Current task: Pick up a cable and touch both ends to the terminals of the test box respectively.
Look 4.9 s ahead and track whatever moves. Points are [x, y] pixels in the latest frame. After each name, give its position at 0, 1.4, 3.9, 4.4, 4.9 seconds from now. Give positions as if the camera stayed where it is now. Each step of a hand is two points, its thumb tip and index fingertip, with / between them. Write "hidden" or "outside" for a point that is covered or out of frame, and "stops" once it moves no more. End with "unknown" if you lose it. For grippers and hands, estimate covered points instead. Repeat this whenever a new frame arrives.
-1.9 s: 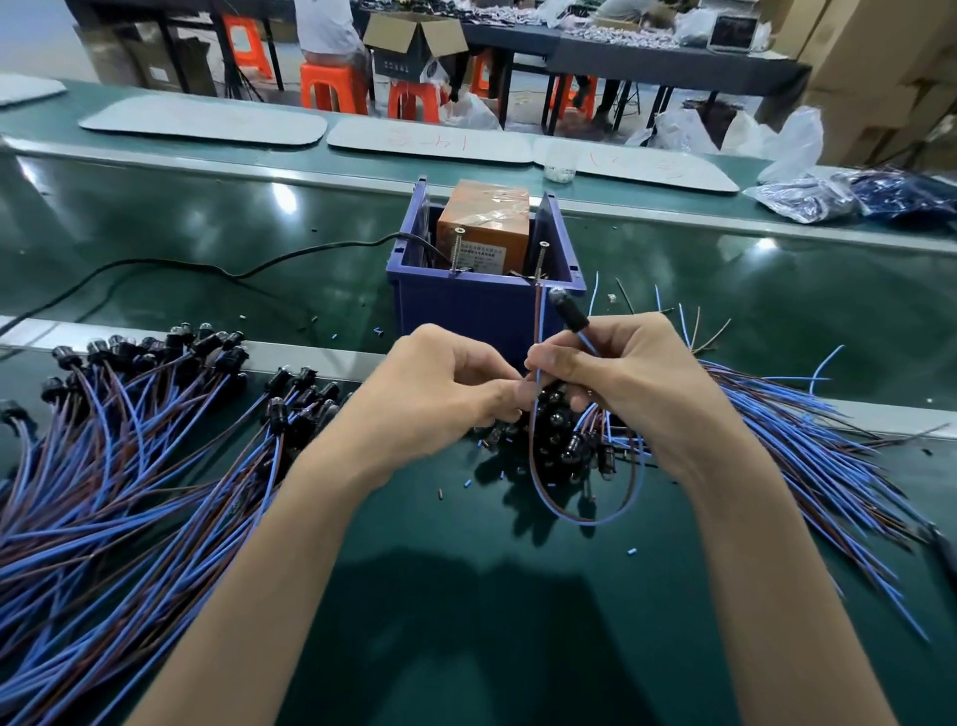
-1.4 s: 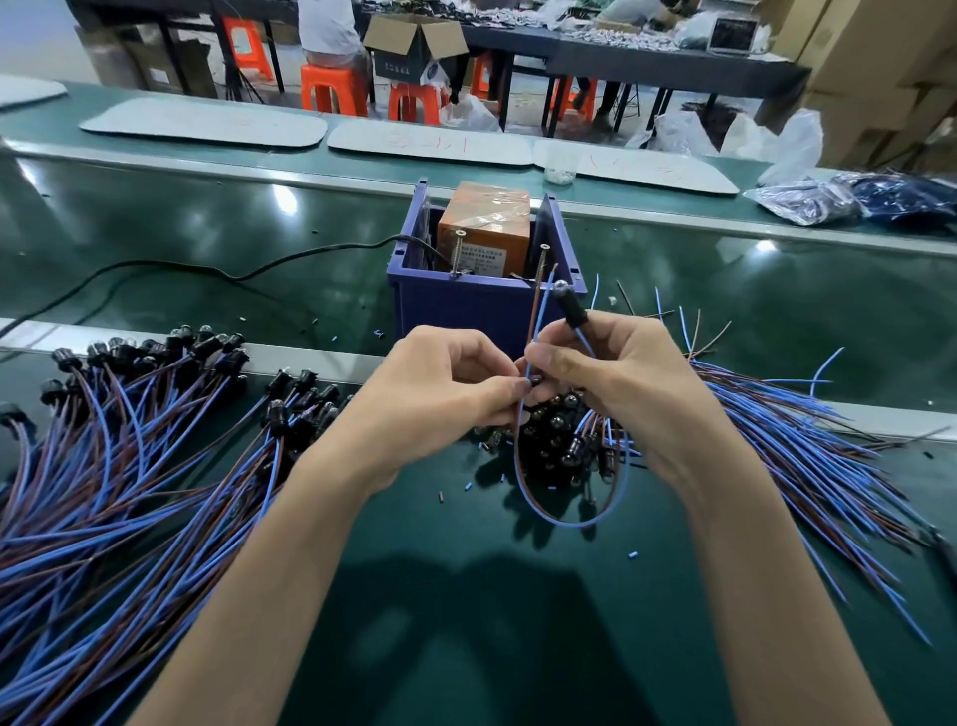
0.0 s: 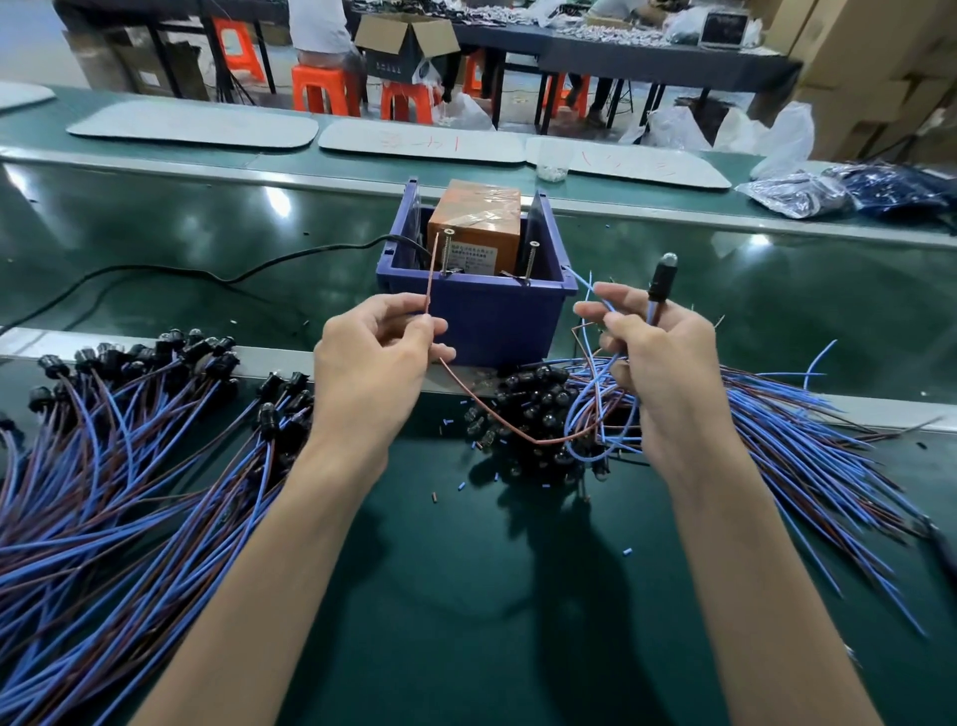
blue and brown cable with lamp: [661, 281] [629, 293] hidden [586, 417] hidden
blue and brown cable with lamp: hidden hidden hidden [343, 387] [362, 381]
left hand: [421, 316]/[434, 298] [438, 331]/[457, 315] unknown
right hand: [607, 320]/[590, 292] [583, 326]/[566, 304] unknown

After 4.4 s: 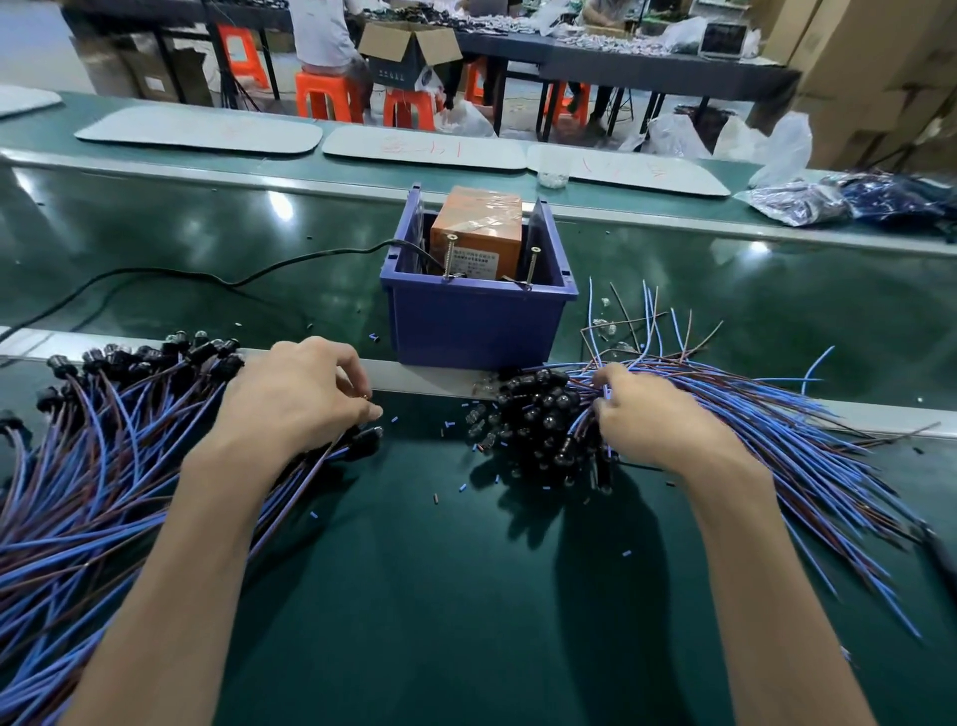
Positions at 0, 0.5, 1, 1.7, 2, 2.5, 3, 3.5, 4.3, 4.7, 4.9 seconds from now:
blue and brown cable with lamp: [347, 389] [366, 382] [548, 327] [713, 256] [719, 251] [639, 270] [603, 290] [585, 295] [602, 285] [597, 288] [618, 282]
left hand: [382, 403]/[361, 395] [400, 391]/[381, 385] [561, 339]/[565, 314] [349, 270]/[306, 238] [367, 306]/[367, 224] [487, 354]/[466, 253] [500, 371]/[524, 304] [526, 373]/[534, 369] [506, 346]/[481, 328] [491, 334]/[487, 310] [475, 330]/[456, 285]
right hand: [600, 402]/[591, 380] [582, 380]/[576, 390] [499, 377]/[497, 402] [667, 228]/[567, 283] [672, 231]/[605, 286] [583, 274]/[548, 310] [532, 321]/[528, 329] [524, 327]/[532, 334] [558, 293]/[566, 312] [575, 306]/[550, 307] [586, 286]/[565, 293]

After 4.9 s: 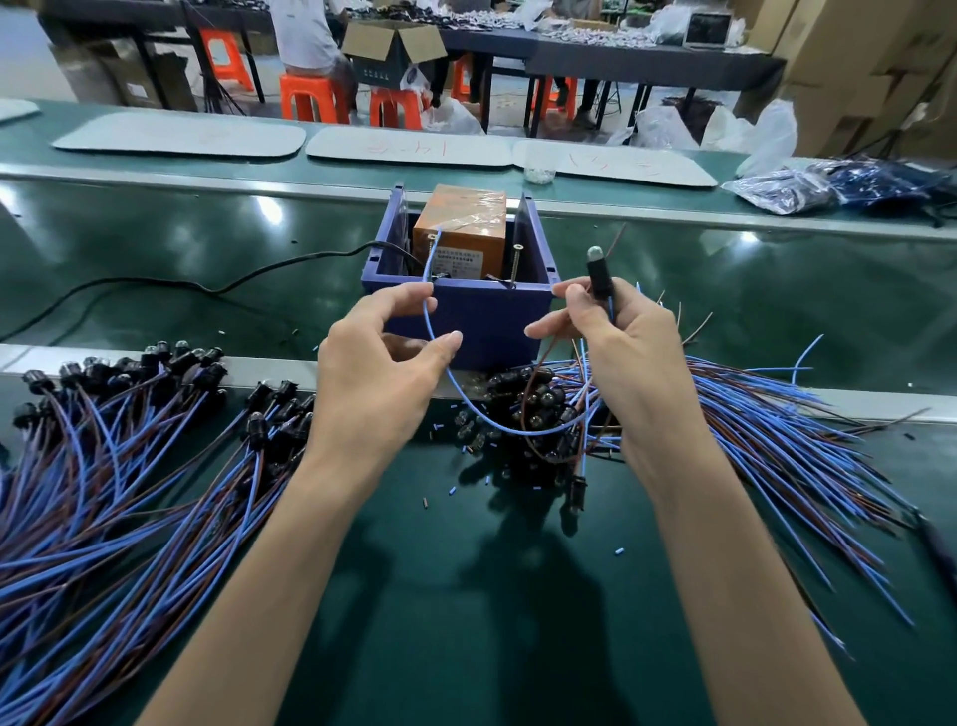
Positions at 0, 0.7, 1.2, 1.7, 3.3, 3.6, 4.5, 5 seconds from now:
blue and brown cable with lamp: [600, 277] [617, 281] [591, 291] [574, 294] [567, 298] [578, 289] [745, 243] [531, 375]
left hand: [458, 330]/[437, 285] [430, 318]/[409, 280] [407, 309]/[380, 272] [387, 308]/[360, 272] [375, 308]/[352, 270] [349, 307]/[354, 288] [327, 469]/[320, 442] [328, 450]/[306, 440]
right hand: [568, 282]/[548, 289] [591, 309]/[571, 289] [573, 318]/[554, 293] [557, 319]/[537, 310] [545, 318]/[517, 316] [553, 301]/[533, 295] [737, 226]/[725, 164] [568, 368]/[530, 356]

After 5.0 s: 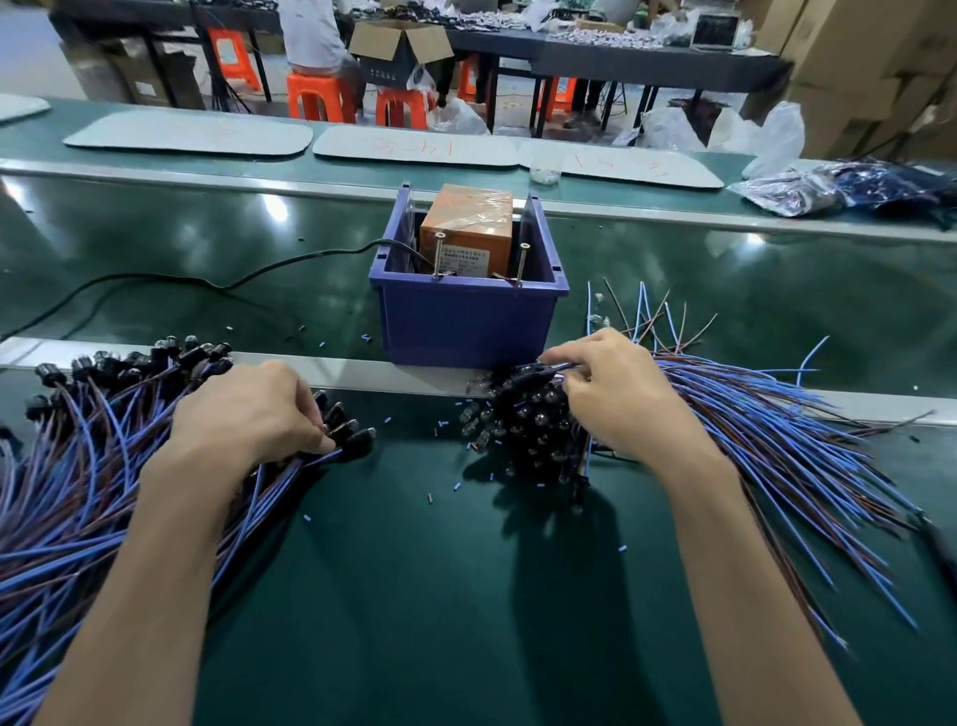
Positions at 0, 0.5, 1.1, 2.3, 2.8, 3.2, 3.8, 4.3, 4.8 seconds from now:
blue and brown cable with lamp: [320, 424] [356, 340] [585, 275] [669, 220] [590, 255] [544, 288] [576, 274] [585, 273] [589, 276]
left hand: [334, 446]/[312, 436] [378, 339]/[359, 335] [499, 244]/[469, 287] [396, 319]/[386, 261] [459, 289]/[452, 232] [493, 313]/[526, 294] [512, 324]/[509, 344] [523, 349]/[517, 356] [434, 311]/[473, 334]
right hand: [573, 367]/[534, 355] [557, 357]/[529, 337] [526, 285]/[499, 295] [618, 228]/[578, 266] [544, 263]/[516, 308] [490, 321]/[488, 346] [512, 315]/[526, 324] [532, 285]/[533, 301] [548, 291]/[533, 310]

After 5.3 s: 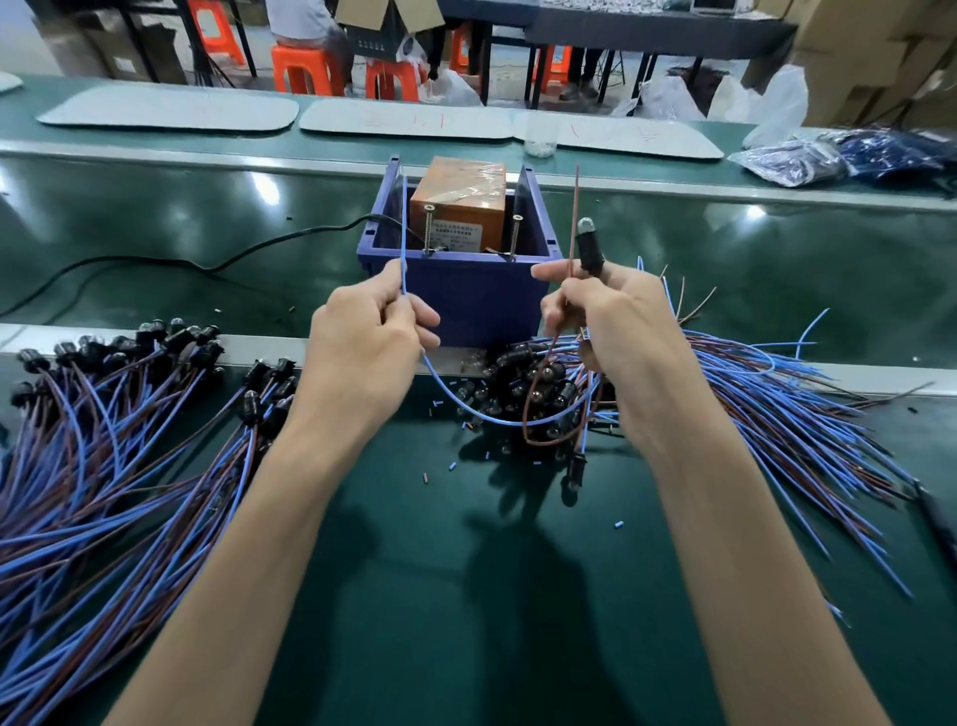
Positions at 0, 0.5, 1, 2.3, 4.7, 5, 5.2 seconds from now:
blue and brown cable with lamp: [589, 250] [626, 228] [620, 235] [593, 251] [839, 216] [627, 241] [546, 340]
left hand: [392, 292]/[439, 286] [395, 276]/[403, 262] [386, 292]/[385, 255] [408, 315]/[442, 290] [352, 446]/[336, 415] [345, 435]/[329, 411] [350, 438]/[328, 409]
right hand: [570, 286]/[532, 276] [572, 269]/[558, 254] [581, 288]/[562, 262] [568, 303]/[542, 288] outside [653, 248]/[638, 226] [564, 345]/[561, 366]

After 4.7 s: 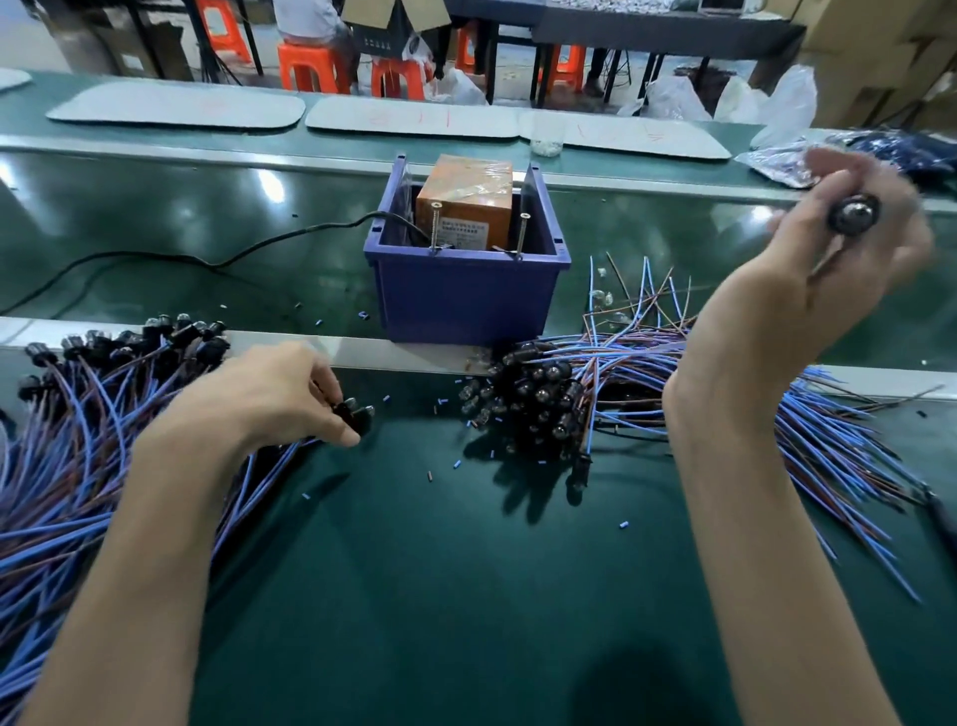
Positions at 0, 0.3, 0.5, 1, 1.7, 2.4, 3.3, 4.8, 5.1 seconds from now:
blue and brown cable with lamp: [852, 216] [636, 239] [552, 339] hidden hidden hidden hidden hidden hidden
blue and brown cable with lamp: hidden hidden hidden [357, 409] [362, 406] [395, 346] [614, 204] [604, 226] [594, 236]
left hand: [357, 444]/[341, 411] [350, 432]/[335, 408] [355, 435]/[333, 406] [359, 413]/[334, 403] [360, 417]/[357, 403] [395, 355]/[404, 339] [501, 365]/[509, 296] [499, 273]/[551, 268] [512, 297]/[566, 290]
right hand: outside [663, 246]/[648, 225] [571, 344]/[568, 365] [569, 328]/[534, 312] [522, 330]/[501, 336] [501, 329]/[483, 331] [552, 229]/[544, 243] [533, 239]/[506, 276] [506, 282]/[498, 297]

